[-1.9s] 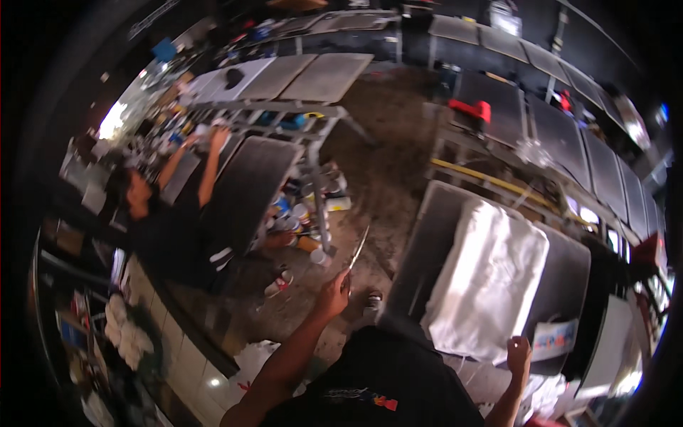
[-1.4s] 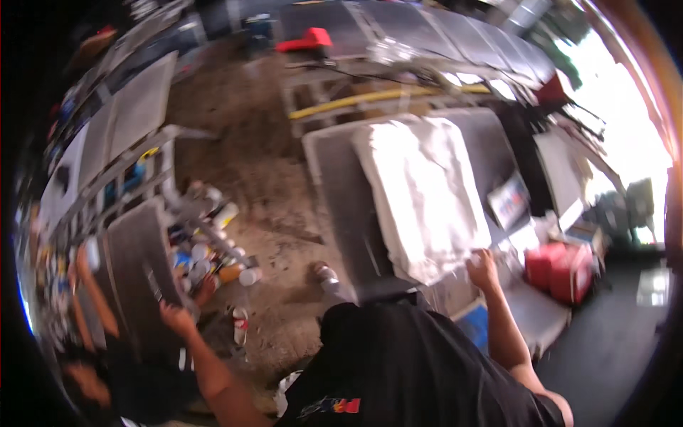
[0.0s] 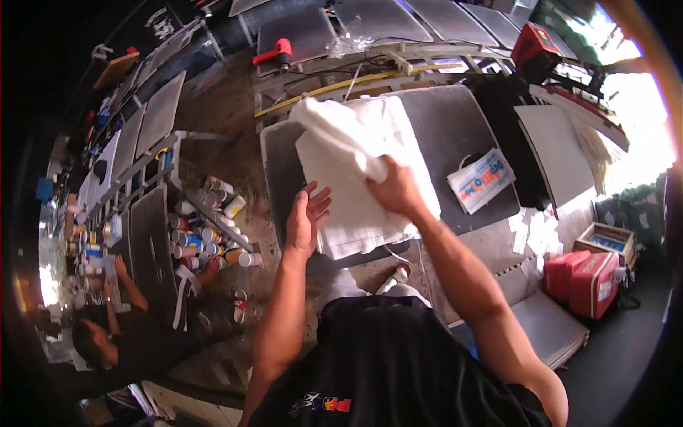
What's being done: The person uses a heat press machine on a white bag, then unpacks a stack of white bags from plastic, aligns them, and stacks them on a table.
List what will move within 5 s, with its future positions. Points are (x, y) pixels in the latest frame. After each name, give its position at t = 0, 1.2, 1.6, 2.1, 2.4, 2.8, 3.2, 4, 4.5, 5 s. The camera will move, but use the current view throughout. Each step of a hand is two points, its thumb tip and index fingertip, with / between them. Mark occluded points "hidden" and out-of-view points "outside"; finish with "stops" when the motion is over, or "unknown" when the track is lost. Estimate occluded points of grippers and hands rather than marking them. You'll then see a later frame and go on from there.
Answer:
stack of plain white bags: (352, 155) (378, 199) (372, 198) (371, 198) (361, 194) (303, 178) (342, 207) (293, 169) (332, 201) (330, 221)
left hand: (305, 194)/(317, 186) (357, 218)/(326, 198) (348, 232)/(324, 206) (345, 243)/(317, 233) (331, 247)/(319, 238) (292, 262)/(272, 242) (313, 247)/(300, 242) (209, 178)/(220, 123) (275, 228)/(284, 233) (267, 272)/(265, 266)
right hand: (366, 182)/(379, 162) (438, 229)/(438, 228) (429, 235)/(435, 232) (426, 220)/(420, 214) (390, 227)/(389, 199) (385, 226)/(378, 194) (383, 227)/(400, 203) (334, 162)/(307, 114) (358, 186)/(372, 178) (394, 168)/(421, 165)

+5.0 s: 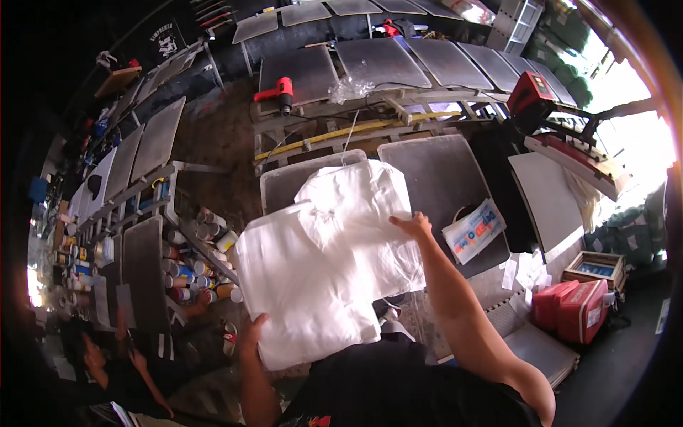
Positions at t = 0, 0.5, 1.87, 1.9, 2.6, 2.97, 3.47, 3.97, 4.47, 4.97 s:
stack of plain white bags: (326, 267) (330, 268) (461, 279) (459, 284) (452, 241) (383, 247) (367, 226) (363, 174) (362, 228) (375, 228)
left hand: (265, 315)/(261, 308) (257, 326)/(253, 324) (312, 258)/(300, 249) (318, 261)/(308, 252) (442, 279)/(465, 252) (321, 292)/(333, 280) (343, 252)/(331, 210) unknown
right hand: (391, 220)/(417, 216) (394, 218)/(400, 224) (524, 268)/(519, 263) (524, 269)/(519, 263) (441, 223)/(426, 219) (418, 245)/(427, 221) (433, 233)/(449, 165) (510, 89)/(486, 63) (403, 259)/(423, 245) (420, 253)/(430, 257)

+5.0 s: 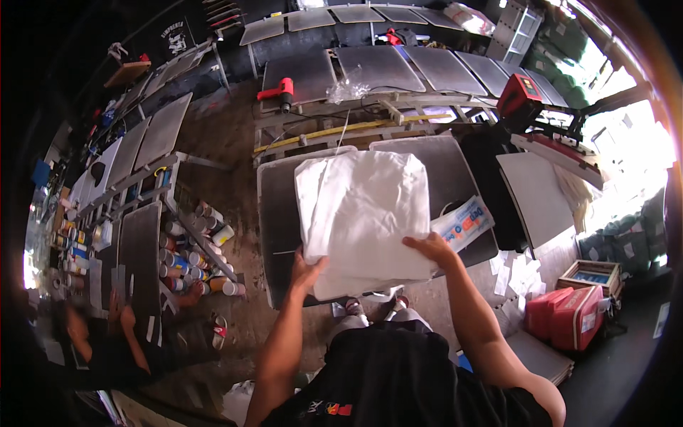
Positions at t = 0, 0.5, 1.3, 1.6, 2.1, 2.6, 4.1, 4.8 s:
stack of plain white bags: (365, 222) (369, 220) (333, 211) stops
single plain white bag: hidden (377, 220) (401, 226) (488, 244) (543, 259) (583, 227) (551, 206) (551, 206)
left hand: (329, 260)/(307, 246) (329, 255)/(309, 256) (357, 254)/(338, 237) (443, 277)/(426, 266) (517, 260)/(514, 256) (558, 244)/(551, 216) (557, 231)/(555, 228) (580, 184)/(566, 174)
right hand: (405, 243)/(417, 249) (415, 249)/(429, 243) (446, 248)/(452, 242) (528, 282)/(530, 272) (560, 302)/(555, 299) (598, 268)/(596, 265) (573, 254)/(568, 261) (607, 200)/(602, 199)

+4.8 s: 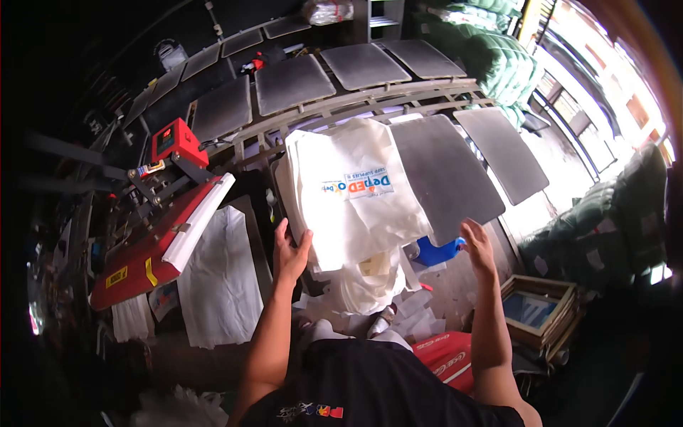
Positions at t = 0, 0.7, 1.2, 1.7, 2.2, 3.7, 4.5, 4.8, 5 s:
stack of printed white bags: (355, 192) (350, 192) (348, 190) (349, 190) (361, 174) (457, 177) (465, 174) stops
left hand: (310, 232)/(286, 219) (317, 228)/(307, 224) (316, 229)/(310, 225) (315, 214)/(316, 219) (338, 206)/(333, 188) (441, 186)/(423, 186) (317, 245)/(309, 251) (311, 241)/(310, 249) (309, 236)/(309, 244)
right hand: (465, 227)/(465, 221) (394, 187)/(396, 188) (392, 184)/(389, 191) (385, 197)/(380, 199) (401, 179)/(387, 188) (491, 194)/(490, 186) (386, 219)/(399, 220) (391, 212)/(387, 216) (393, 210)/(387, 214)

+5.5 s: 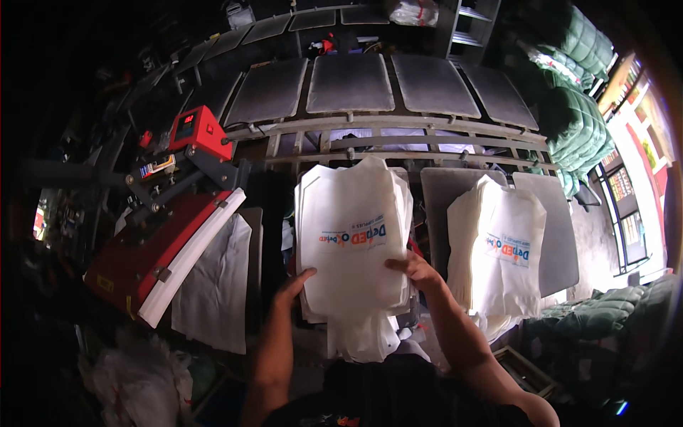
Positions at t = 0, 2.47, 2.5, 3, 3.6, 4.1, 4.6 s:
stack of printed white bags: (353, 238) (389, 266) (390, 265) (393, 264) (394, 236) (389, 307) (391, 295)
left hand: (313, 271)/(312, 265) (353, 275)/(332, 273) (354, 273)/(335, 272) (359, 267)/(352, 262) (316, 283)/(313, 264) (319, 290)/(312, 268) (314, 285)/(309, 263)
right hand: (392, 263)/(382, 251) (431, 266)/(430, 265) (432, 264)/(431, 264) (430, 258)/(438, 244) (458, 274)/(468, 243) (462, 276)/(468, 245) (473, 263)/(476, 236)

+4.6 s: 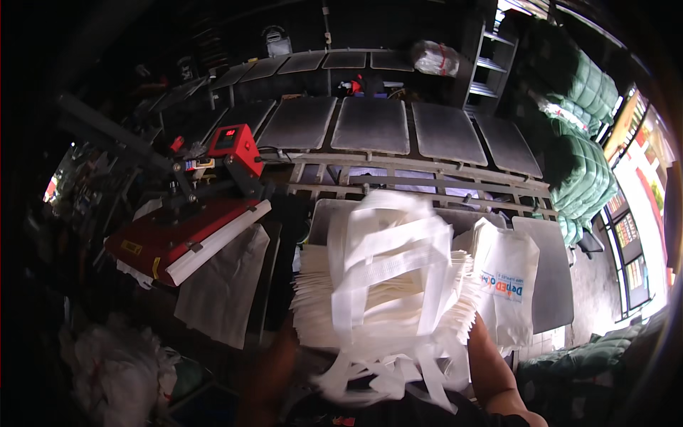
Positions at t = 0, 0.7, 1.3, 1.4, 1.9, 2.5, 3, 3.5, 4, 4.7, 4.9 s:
stack of printed white bags: (382, 304) (407, 280) (390, 268) (381, 266) (364, 272) (363, 277) (358, 276) stops
left hand: (316, 287)/(315, 269) (362, 279)/(358, 257) (333, 237)/(335, 224) (325, 235)/(325, 224) (333, 251)/(329, 245) (318, 277)/(317, 257) (316, 313)/(296, 290) (333, 339)/(337, 341) (333, 343)/(335, 343) (373, 333)/(375, 326) (370, 328)/(367, 325)
right hand: (457, 282)/(460, 259) (444, 263)/(441, 252) (453, 250)/(447, 241) (439, 241)/(433, 236) (407, 269)/(410, 262) (402, 247)/(405, 247) (394, 296)/(405, 270) (364, 343)/(359, 312) (374, 338)/(367, 321) (412, 329)/(416, 322) (414, 330)/(417, 325)

